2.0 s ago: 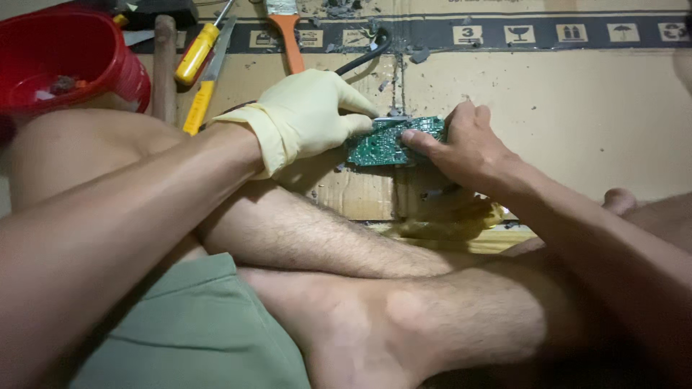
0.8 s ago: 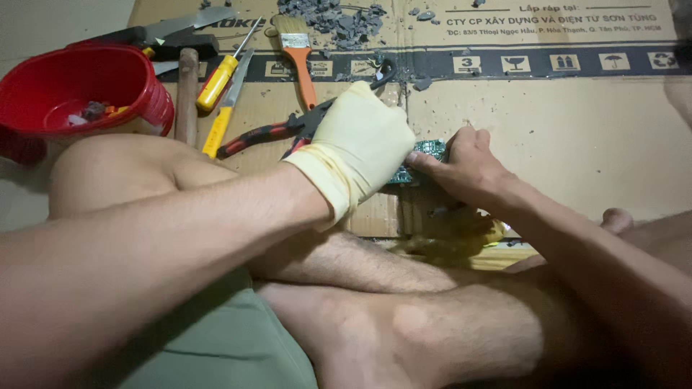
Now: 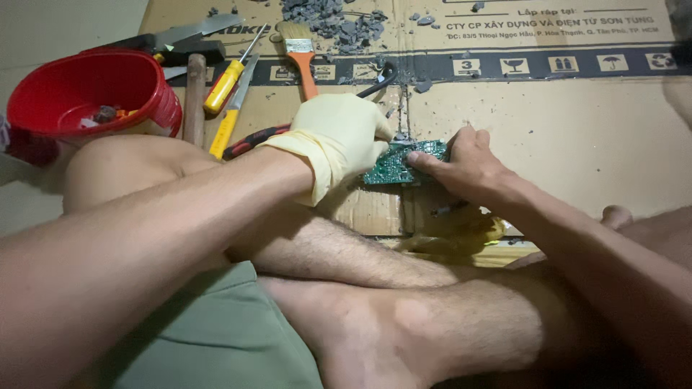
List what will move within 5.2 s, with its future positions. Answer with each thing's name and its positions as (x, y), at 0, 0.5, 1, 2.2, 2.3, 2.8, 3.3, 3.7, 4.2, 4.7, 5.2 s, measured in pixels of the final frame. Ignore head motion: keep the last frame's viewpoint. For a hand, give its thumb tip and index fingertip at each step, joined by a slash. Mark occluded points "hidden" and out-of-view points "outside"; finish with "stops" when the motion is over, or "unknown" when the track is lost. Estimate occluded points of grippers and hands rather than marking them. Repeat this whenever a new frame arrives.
green circuit board with grey potting: (409, 162) (410, 162) (402, 164) (403, 169) (398, 174) (407, 170) (407, 169) (407, 169) (405, 168) (411, 165) (405, 166)
small metal screwdriver: (396, 143) (400, 145) (398, 142) (351, 141) (361, 138) (371, 170) (369, 174) (368, 177) hidden hidden hidden
left hand: (383, 148)/(387, 146) (384, 152)/(394, 158) (380, 136)/(380, 148) (335, 144)/(348, 152) (349, 144)/(357, 149) (364, 176)/(379, 172) (373, 183)/(386, 176) (360, 180)/(377, 177) (361, 192)/(377, 189) (396, 198)/(388, 200) (359, 192)/(367, 204)
right hand: (411, 150)/(452, 149) (414, 152)/(456, 148) (408, 155)/(452, 150) (420, 199)/(438, 159) (416, 194)/(440, 179) (435, 197)/(449, 164) (417, 188)/(439, 156) stops

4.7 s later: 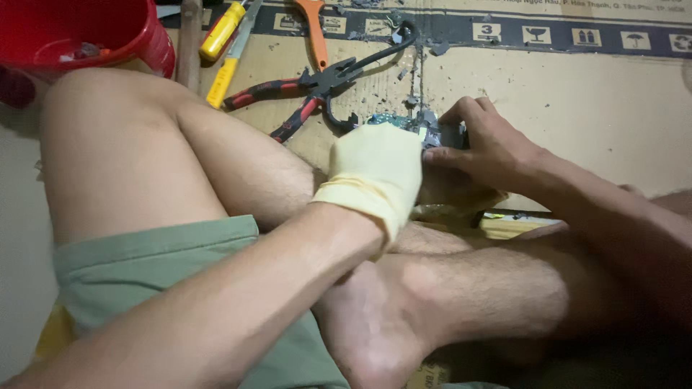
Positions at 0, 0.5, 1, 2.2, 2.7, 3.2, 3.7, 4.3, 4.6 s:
left hand: (407, 164)/(396, 166) (369, 155)/(375, 169) (359, 154)/(373, 166) (371, 151)/(370, 152) (380, 156)/(372, 159) (372, 147)/(371, 154) (371, 146)/(370, 156) (366, 155)/(367, 159) (363, 158)/(368, 162)

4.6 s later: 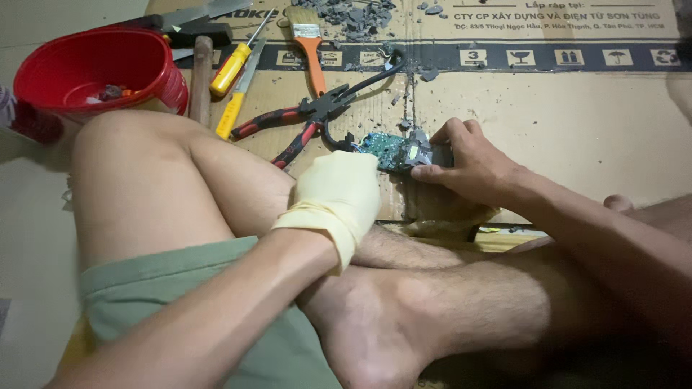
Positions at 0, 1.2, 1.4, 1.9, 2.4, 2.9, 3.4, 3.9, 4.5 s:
left hand: (358, 179)/(364, 183) (369, 170)/(372, 177) (361, 168)/(368, 180) (377, 168)/(380, 173) (375, 164)/(376, 171) (368, 171)/(370, 176) (373, 190)/(361, 189) (374, 184)/(361, 187) (388, 161)/(400, 168)

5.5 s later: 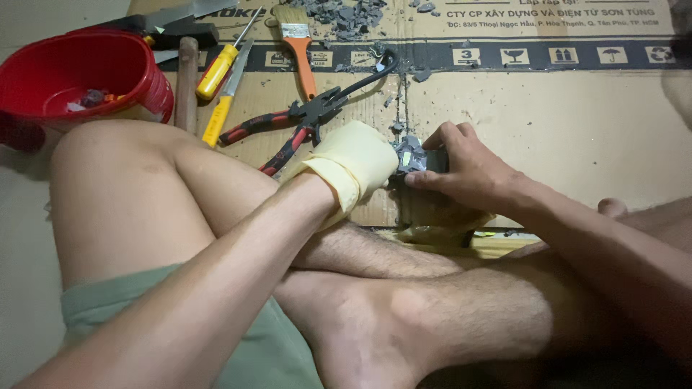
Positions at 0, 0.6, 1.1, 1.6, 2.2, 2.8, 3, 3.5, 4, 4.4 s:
green circuit board with grey potting: (407, 158) (409, 159) (369, 145) (401, 153) (403, 152) (400, 157) (403, 159) (400, 158) stops
small metal screwdriver: hidden hidden hidden (407, 158) (407, 152) (384, 151) (389, 154) (388, 158) (391, 164) (393, 163)
left hand: (394, 164)/(396, 167) (381, 159)/(379, 158) (422, 180)/(416, 181) (403, 171)/(407, 177) (401, 161)/(409, 169) (382, 158)/(390, 153) (377, 161)/(387, 162) (384, 162)/(389, 161) (391, 167)/(384, 180) (392, 164)/(384, 179)
right hand: (407, 179)/(428, 147) (404, 176)/(442, 146) (411, 180)/(437, 153) (410, 171)/(438, 150) (408, 172)/(439, 148) (412, 145)/(432, 128) (417, 134)/(422, 126) (414, 136)/(413, 126) (406, 132)/(411, 133) (410, 127)/(417, 128)

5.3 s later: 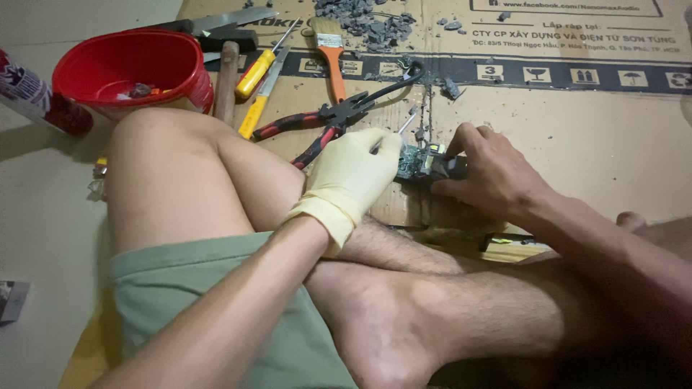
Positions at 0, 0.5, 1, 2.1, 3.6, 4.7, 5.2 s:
green circuit board with grey potting: (424, 163) (424, 161) (421, 157) (425, 158) (459, 164) (435, 161) (429, 164)
small metal screwdriver: (403, 126) (407, 157) (408, 159) (400, 164) hidden hidden hidden
left hand: (399, 140)/(399, 144) (403, 161)/(399, 169) (407, 164)/(402, 164) (393, 154)/(389, 165) (440, 179)/(436, 192) (417, 162)/(422, 174) (431, 138)/(424, 138)
right hand: (438, 187)/(453, 156) (429, 174)/(457, 157) (428, 189)/(454, 152) (430, 172)/(446, 143) (432, 181)/(453, 154) (435, 175)/(453, 151) (432, 171)/(455, 149)

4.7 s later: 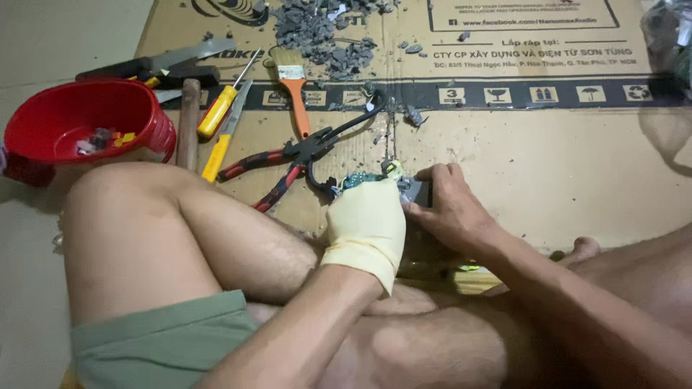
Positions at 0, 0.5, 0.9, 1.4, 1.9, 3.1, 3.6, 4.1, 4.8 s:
green circuit board with grey potting: (402, 190) (395, 208) (398, 194) (373, 209) (332, 196) (342, 225) (376, 213) (386, 211) (369, 210)
left hand: (382, 197)/(388, 207) (395, 172)/(389, 170) (399, 197)/(390, 197) (356, 208)/(350, 204) (371, 213)/(377, 217) (344, 199)/(342, 198) (360, 178)/(352, 174) (373, 201)/(372, 207) (372, 187)/(369, 190)
right hand: (403, 206)/(420, 178) (398, 203)/(421, 177) (415, 204)/(421, 178) (397, 171)/(420, 166) (380, 181)/(399, 185) (397, 208)/(423, 170) (406, 200)/(432, 186) (402, 198)/(431, 188) (393, 151)/(403, 159)

